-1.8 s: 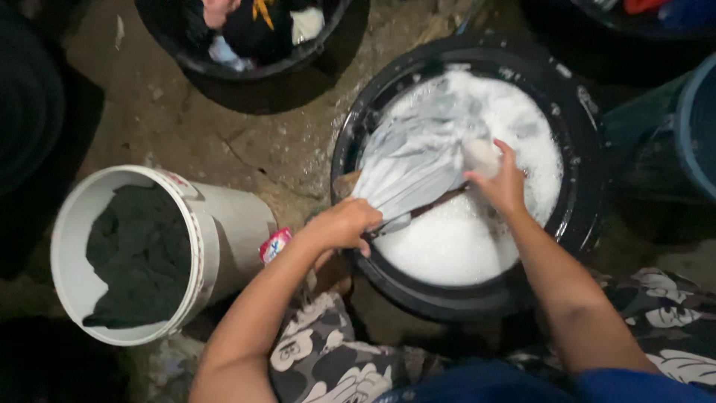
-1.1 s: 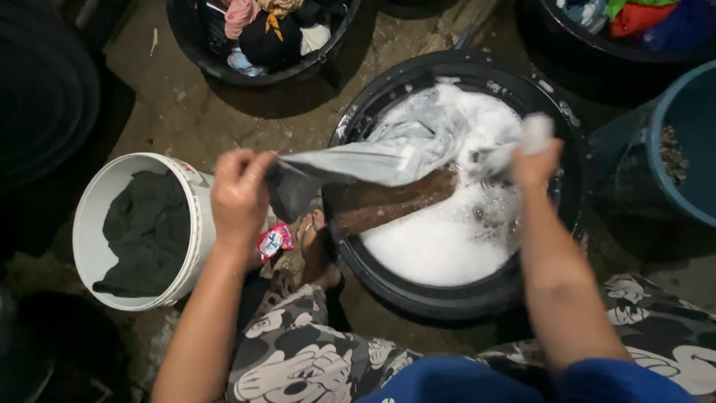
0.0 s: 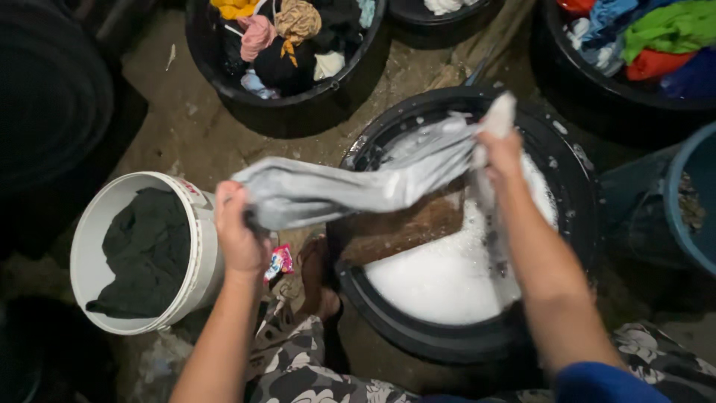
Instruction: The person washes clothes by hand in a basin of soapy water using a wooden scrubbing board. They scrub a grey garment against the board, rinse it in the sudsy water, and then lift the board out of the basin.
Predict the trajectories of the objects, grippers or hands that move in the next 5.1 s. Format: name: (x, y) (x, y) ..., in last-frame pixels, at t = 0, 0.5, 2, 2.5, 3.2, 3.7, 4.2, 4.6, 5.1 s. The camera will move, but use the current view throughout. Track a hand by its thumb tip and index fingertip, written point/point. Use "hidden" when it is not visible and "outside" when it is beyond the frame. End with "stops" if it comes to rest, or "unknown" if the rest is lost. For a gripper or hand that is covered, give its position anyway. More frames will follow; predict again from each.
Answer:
grey garment: (380, 185) (470, 189) (481, 176) (410, 202) (408, 179) (451, 190) (452, 185) (443, 190) (439, 192)
white scrubbing brush: (497, 121) (640, 183) hidden (509, 193) (582, 143) (480, 260) (378, 217) (465, 198) (448, 208)
left hand: (247, 196)/(238, 196) (282, 185)/(283, 171) (234, 211)/(220, 172) (248, 219)/(241, 161) (268, 215)/(254, 155) (346, 228)/(338, 208) (353, 240)/(341, 252) (336, 255)/(326, 261) (333, 260)/(327, 264)
right hand: (480, 137)/(482, 125) (612, 180)/(636, 165) unknown

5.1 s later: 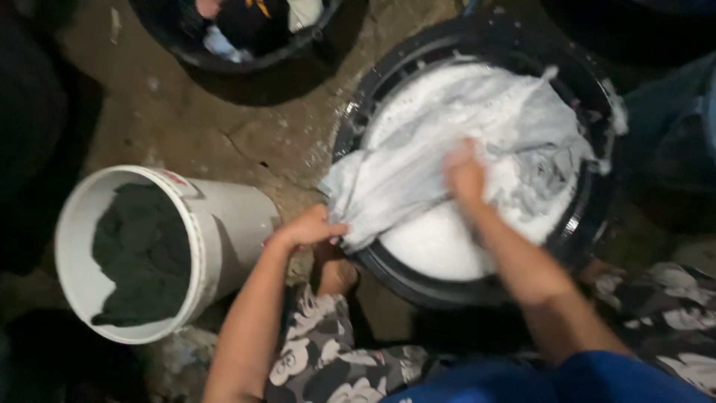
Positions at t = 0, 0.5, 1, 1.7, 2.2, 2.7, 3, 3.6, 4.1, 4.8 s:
grey garment: (453, 140) (455, 141) (448, 144) (450, 150) (448, 153) (450, 158) (460, 158) (454, 164) (456, 164) (466, 159)
white scrubbing brush: (459, 154) (498, 131) (545, 118) (477, 140) (480, 136) (485, 140) (482, 198) (451, 229) (477, 159) (417, 181)
left hand: (345, 229)/(338, 233) (346, 212)/(343, 213) (312, 178)/(326, 180) (325, 212)/(322, 214) (338, 225)/(334, 216) (335, 216)/(334, 204) (322, 184)/(337, 187) (331, 204)/(330, 188) (339, 214)/(329, 206) (350, 202)/(338, 204)
right hand: (452, 162)/(463, 148) (499, 140)/(516, 126) (543, 131)/(553, 130) (461, 162)/(470, 151) (461, 157)/(473, 143) (475, 157)/(489, 137) (490, 205)/(491, 190) (458, 226)/(451, 219) (463, 165)/(467, 158) (414, 183)/(426, 162)

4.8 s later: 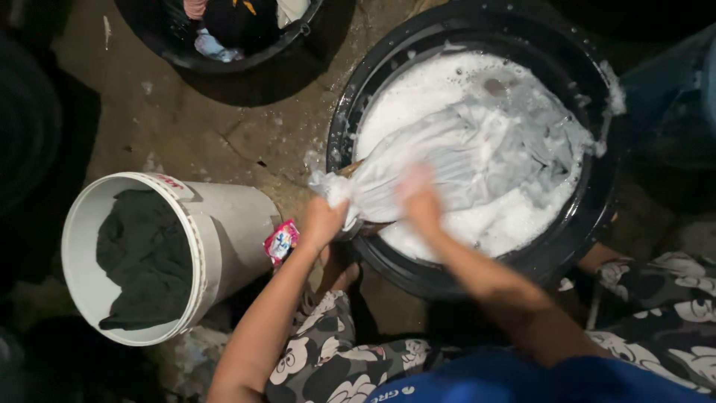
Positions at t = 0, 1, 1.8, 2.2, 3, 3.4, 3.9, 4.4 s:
grey garment: (459, 154) (459, 162) (454, 157) (439, 134) (443, 142) (441, 134) stops
white scrubbing brush: (412, 179) (369, 185) (429, 186) (415, 157) (428, 185) (416, 143) (451, 144) (442, 127)
left hand: (346, 204)/(335, 206) (349, 192)/(330, 196) (345, 176)/(332, 172) (321, 143)/(311, 146) (327, 155)/(311, 139) (332, 162)/(320, 149) (335, 190)/(324, 184) (335, 184)/(323, 175)
right hand: (409, 182)/(420, 160) (385, 177)/(399, 154) (434, 174)/(421, 175) (413, 156)/(412, 151) (429, 198)/(429, 192) (406, 148)/(414, 132) (444, 155)/(448, 156) (432, 140)/(434, 136)

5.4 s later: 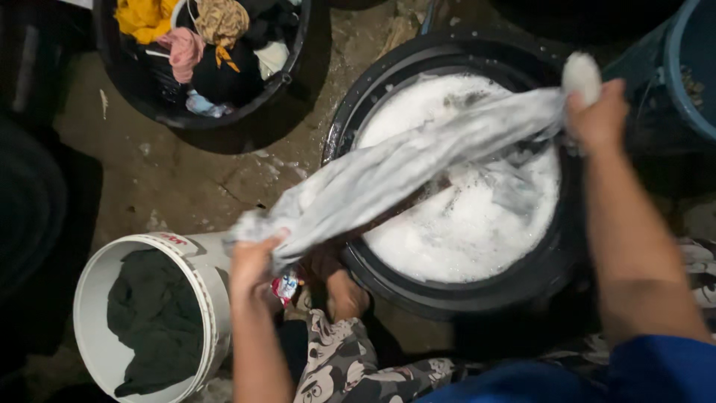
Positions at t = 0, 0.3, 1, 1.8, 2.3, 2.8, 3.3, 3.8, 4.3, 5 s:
grey garment: (414, 159) (421, 163) (427, 170) (414, 173) (418, 132) (436, 99) (410, 156) stops
white scrubbing brush: (581, 81) (363, 201) (400, 180) (504, 99) (517, 21) (460, 112) (421, 174) (406, 193) (406, 199) (460, 244)
left hand: (282, 232)/(267, 213) (310, 224)/(312, 219) (323, 233)/(322, 225) (323, 232)/(320, 232) (291, 195)/(282, 176) (300, 218)/(295, 208) (334, 219)/(315, 208) (336, 222)/(326, 211) (335, 220)/(325, 211) (355, 213)/(346, 197)
right hand: (574, 89)/(595, 82) (372, 216)/(376, 194) (405, 195)/(404, 178) (499, 112)/(517, 105) (517, 21)/(502, 26) unknown

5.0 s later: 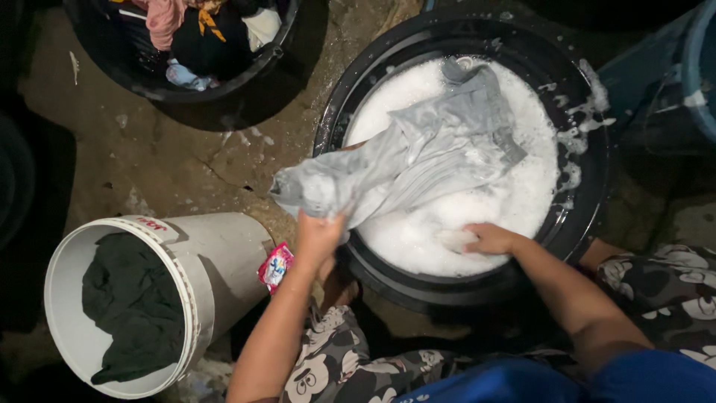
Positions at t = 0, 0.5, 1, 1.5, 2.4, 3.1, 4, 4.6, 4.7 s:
grey garment: (414, 151) (432, 144) (432, 151) (434, 147) (413, 152) (401, 154) (411, 155) (420, 164) (413, 164)
white scrubbing brush: (456, 238) hidden hidden hidden (419, 162) (442, 145) (490, 155) (444, 205) (435, 229)
left hand: (351, 208)/(342, 190) (344, 167)/(339, 169) (409, 123)/(395, 124) (417, 129)/(413, 116) (372, 209)/(366, 211) (374, 208)/(368, 210) (372, 215)/(372, 214) (354, 155)/(357, 150) (421, 176)/(417, 170)
right hand: (465, 252)/(460, 237) (529, 204)/(534, 196) (529, 215)/(527, 201) (548, 209)/(551, 196) (429, 177)/(436, 156) (427, 159)/(438, 153) (491, 169)/(508, 144) (454, 222)/(447, 197) (456, 247)/(449, 223)

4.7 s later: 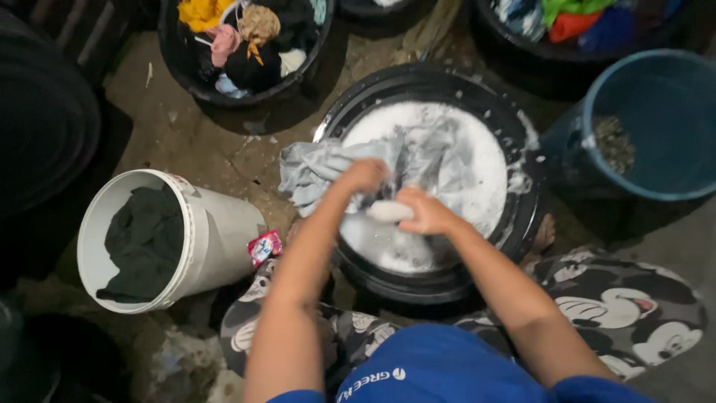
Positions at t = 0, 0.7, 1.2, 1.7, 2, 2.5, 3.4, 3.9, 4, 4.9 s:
grey garment: (380, 162) (380, 170) (362, 187) (392, 178) (397, 180) (473, 139) (437, 139) (456, 126) (456, 124) (404, 136)
white scrubbing brush: (388, 210) (476, 167) (464, 180) (505, 118) (504, 108) (627, 51) (581, 65) (593, 39) (623, 37) (518, 111)
left hand: (388, 176)/(387, 173) (395, 188)/(408, 168) (465, 208)/(493, 183) (324, 167)/(313, 157) (318, 165)/(313, 167) (441, 109)/(450, 107) (346, 116)/(348, 115) (415, 158)/(405, 155) (395, 158)/(375, 142) (318, 162)/(317, 162)
right hand: (402, 227)/(400, 207) (454, 180)/(460, 173) (444, 184)/(447, 185) (480, 138)/(483, 122) (478, 128)/(482, 114) (577, 68)/(587, 48) (546, 75)/(544, 70) (547, 75)/(549, 53) (576, 57)/(578, 43) (498, 131)/(524, 116)

